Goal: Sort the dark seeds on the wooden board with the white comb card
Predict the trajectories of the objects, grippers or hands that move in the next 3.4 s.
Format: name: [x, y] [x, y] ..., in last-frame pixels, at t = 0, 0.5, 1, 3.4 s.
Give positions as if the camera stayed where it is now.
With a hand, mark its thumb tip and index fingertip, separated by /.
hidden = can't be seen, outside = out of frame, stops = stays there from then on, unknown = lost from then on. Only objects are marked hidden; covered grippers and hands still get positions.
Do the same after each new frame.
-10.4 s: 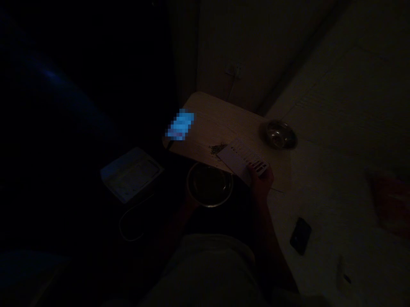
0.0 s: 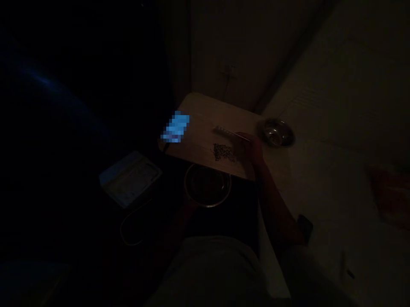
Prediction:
white slotted comb card: [232, 139] [221, 151] [219, 155] [222, 152]
right hand: [240, 138]/[235, 135] [226, 152]/[220, 150] [231, 156]/[223, 155] [227, 154]/[228, 150]

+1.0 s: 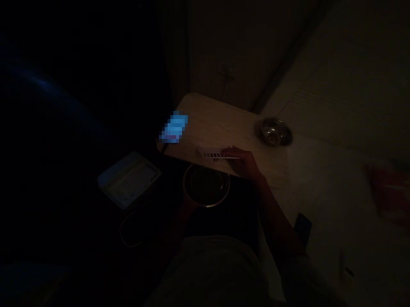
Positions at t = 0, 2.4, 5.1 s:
steel bowl with dark contents: [206, 184] [205, 184] [198, 181]
left hand: [190, 175]/[201, 171] [190, 178]/[199, 171] [182, 174]/[191, 167]

